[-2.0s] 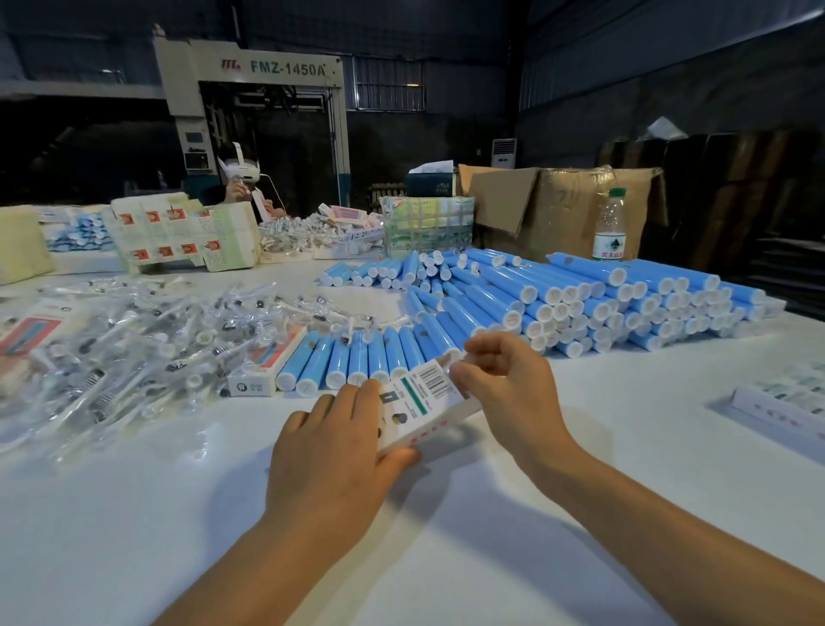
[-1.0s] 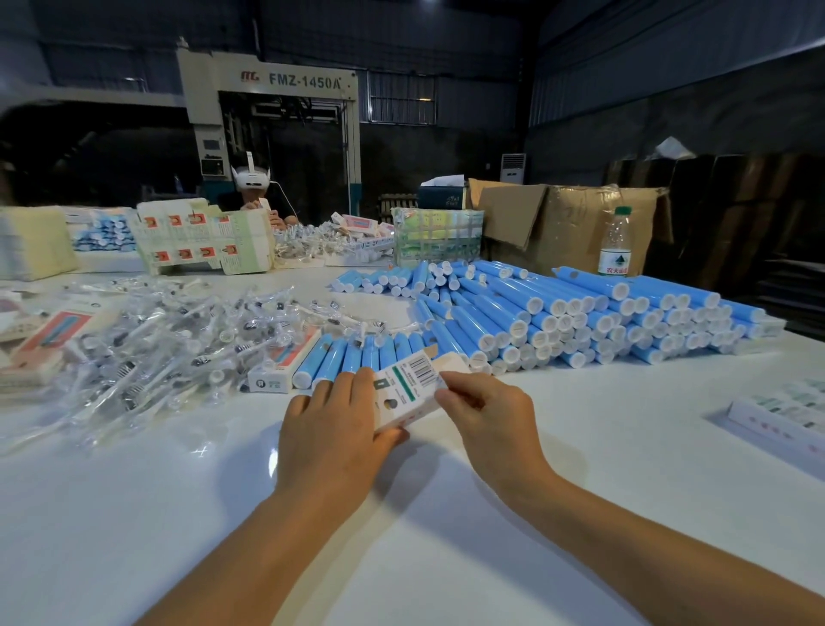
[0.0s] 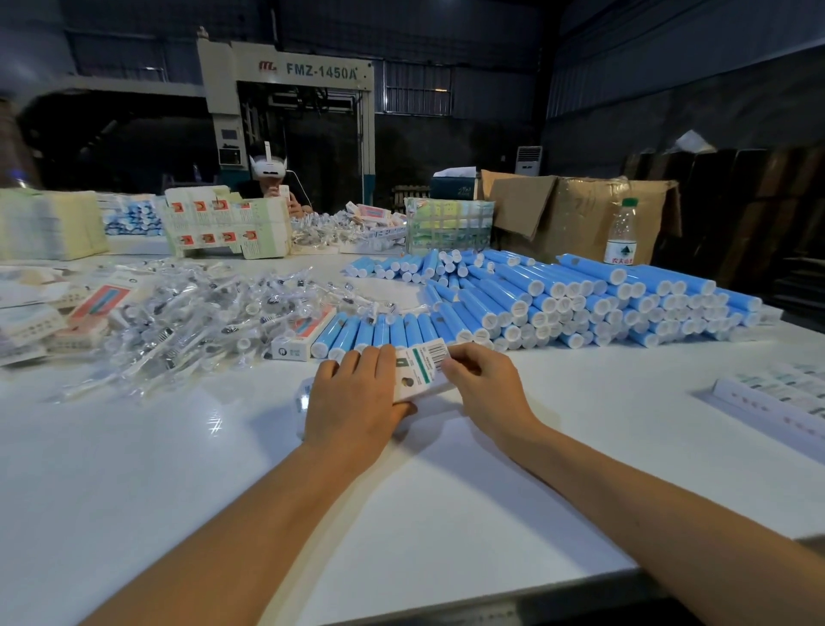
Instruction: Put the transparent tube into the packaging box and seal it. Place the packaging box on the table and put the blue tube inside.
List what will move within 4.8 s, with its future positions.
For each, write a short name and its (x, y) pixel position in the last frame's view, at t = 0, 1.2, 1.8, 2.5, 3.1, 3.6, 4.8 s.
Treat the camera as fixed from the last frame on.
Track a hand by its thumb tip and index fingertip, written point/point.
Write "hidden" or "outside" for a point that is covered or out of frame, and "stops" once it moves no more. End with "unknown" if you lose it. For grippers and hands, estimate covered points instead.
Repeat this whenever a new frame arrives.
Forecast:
white toothbrush packaging box: (376, 381) (382, 383) (385, 386) (372, 382) (467, 354) outside hidden
left hand: (418, 387)/(388, 333) (427, 386)/(393, 326) (423, 404)/(393, 341) (421, 387)/(387, 332) (430, 388)/(398, 341) (421, 434)/(412, 392) unknown
right hand: (443, 357)/(432, 361) (458, 354)/(440, 357) (457, 358)/(438, 346) (443, 358)/(451, 373) (461, 378)/(457, 330) outside unknown

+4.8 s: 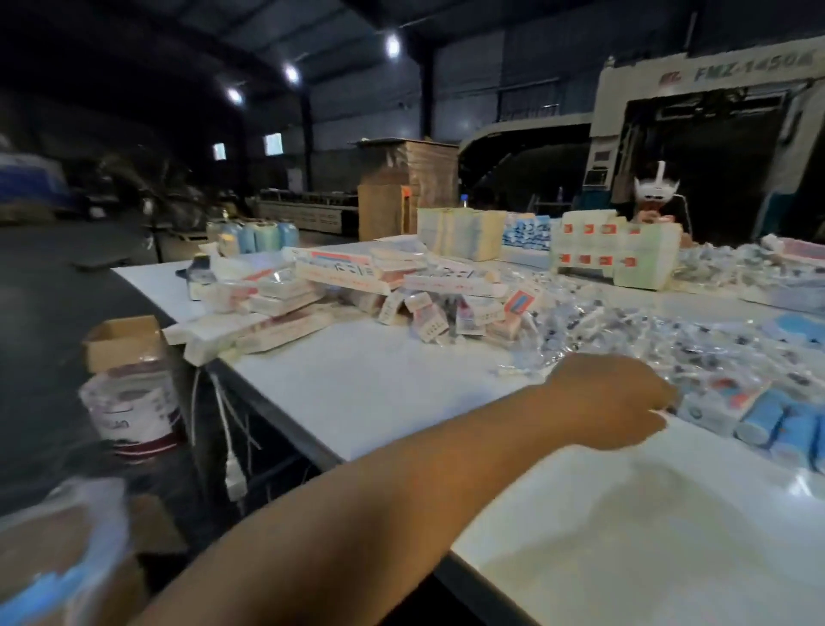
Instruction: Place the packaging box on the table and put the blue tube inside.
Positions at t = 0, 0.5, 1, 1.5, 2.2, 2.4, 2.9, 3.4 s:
white toothbrush packaging box: hidden hidden hidden (538, 279) outside outside outside outside

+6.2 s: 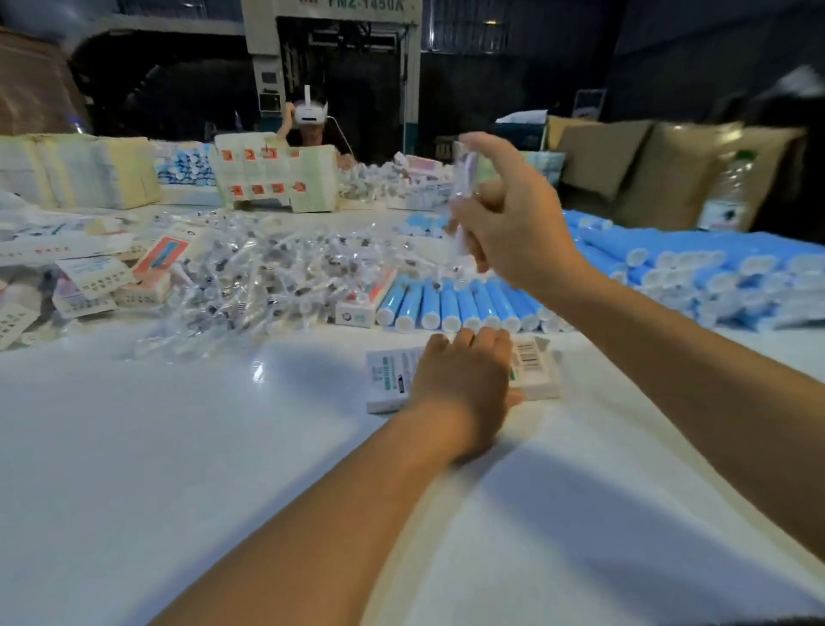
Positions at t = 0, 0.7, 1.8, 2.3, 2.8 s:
white toothbrush packaging box: (462, 374) (490, 372) (457, 373) (462, 378) (472, 378)
transparent wrapped brush-head tube: (462, 196) (560, 326) hidden hidden hidden
left hand: (512, 382)/(495, 324) (536, 361)/(505, 303) (518, 360)/(488, 302) (528, 365)/(495, 311) (522, 364)/(505, 309)
right hand: (456, 193)/(459, 137) (566, 308)/(570, 319) (529, 335)/(541, 293) (534, 342)/(519, 331) (528, 342)/(527, 354)

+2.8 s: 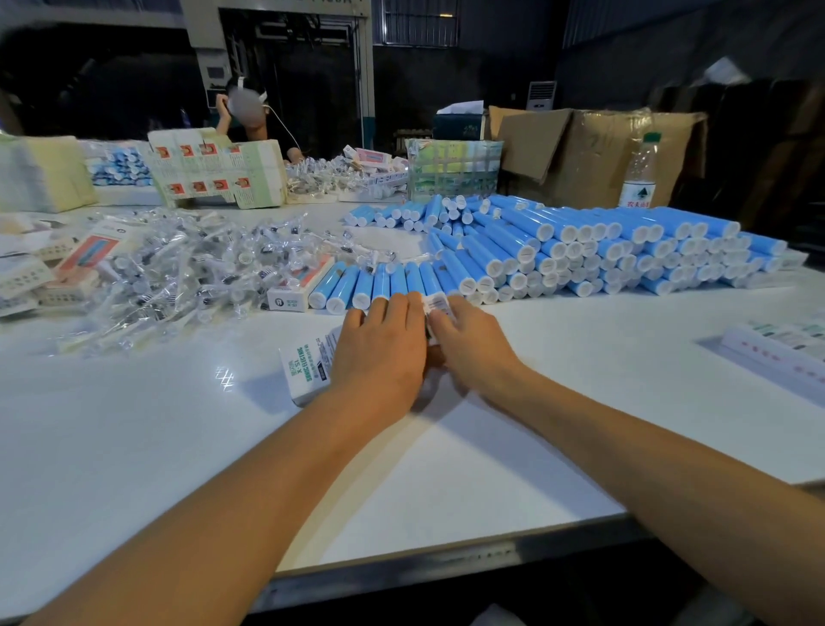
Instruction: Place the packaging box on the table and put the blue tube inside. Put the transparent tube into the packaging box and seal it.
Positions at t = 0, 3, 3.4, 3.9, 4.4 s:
white toothbrush packaging box: (367, 341) outside outside stops
right hand: (435, 311)/(436, 322) outside (578, 313)/(566, 313) (464, 341)/(452, 351) unknown

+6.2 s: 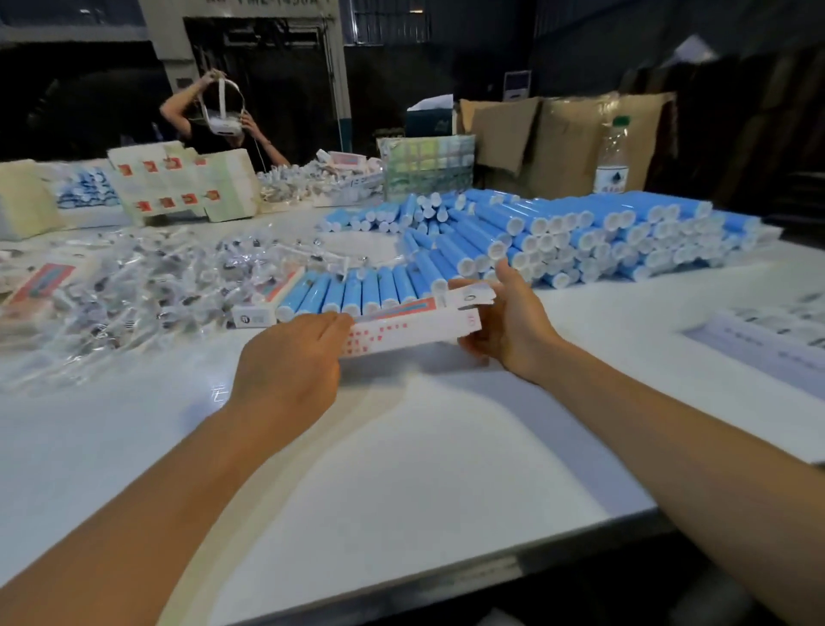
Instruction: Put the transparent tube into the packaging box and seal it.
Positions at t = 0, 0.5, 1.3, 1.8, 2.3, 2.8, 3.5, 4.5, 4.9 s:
white toothbrush packaging box: (374, 332) (359, 349) (346, 374) (339, 365) (344, 344) (346, 345) (346, 372) (330, 355) (339, 345)
blue tube with white cap: hidden hidden (483, 193) (467, 194) (466, 271) (433, 304) hidden hidden hidden
transparent wrapped brush-head tube: hidden hidden hidden hidden hidden hidden hidden (440, 216) (432, 294)
left hand: (320, 360)/(342, 323) (315, 327)/(328, 304) (400, 365)/(381, 318) (399, 364)/(380, 313) (389, 343)/(356, 297) (394, 344)/(358, 295) (384, 367)/(363, 332) (379, 344)/(355, 301) (387, 341)/(352, 297)
right hand: (490, 267)/(444, 293) (446, 327)/(442, 337) (512, 191)/(506, 205) (475, 205)/(487, 204) (448, 284)/(501, 226) (483, 263)/(467, 274) (340, 256)/(337, 264) (453, 213)/(456, 209) (443, 278)/(443, 274)

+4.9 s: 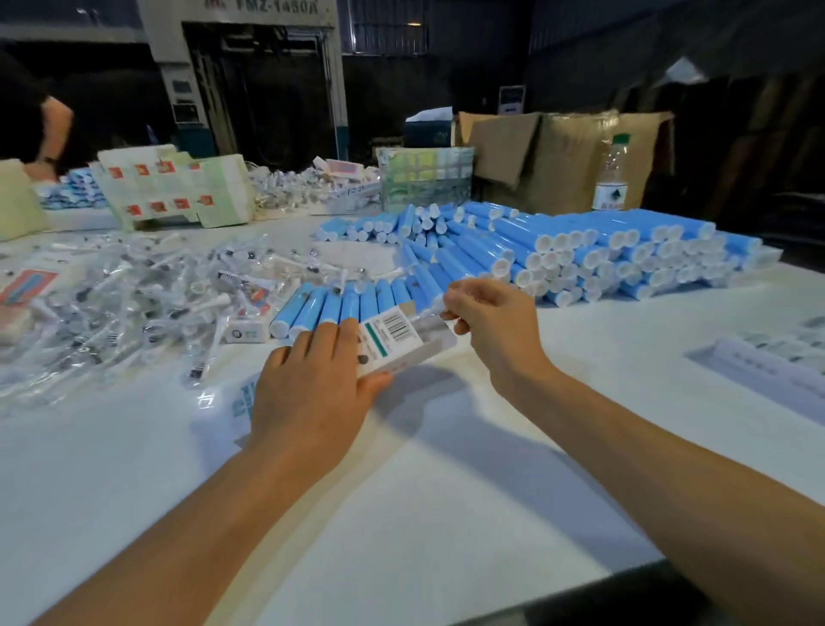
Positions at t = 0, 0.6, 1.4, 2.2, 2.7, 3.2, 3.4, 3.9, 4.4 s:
white toothbrush packaging box: (335, 368) (326, 358) (331, 381) (335, 382) (338, 374) (338, 373) (324, 375) (322, 383) (317, 383)
left hand: (387, 365)/(350, 315) (371, 353)/(333, 305) (397, 372)/(362, 308) (402, 375)/(364, 312) (379, 388)/(338, 341) (382, 380)/(343, 326) (384, 368)/(343, 310) (384, 372)/(344, 316) (381, 375)/(342, 316)
right hand: (446, 297)/(446, 294) (440, 298)/(430, 308) (414, 339)/(404, 359) (388, 333)/(395, 346) (413, 335)/(392, 337) (415, 339)/(389, 335) (405, 333)/(418, 350) (408, 344)/(415, 366) (406, 352)/(412, 373)

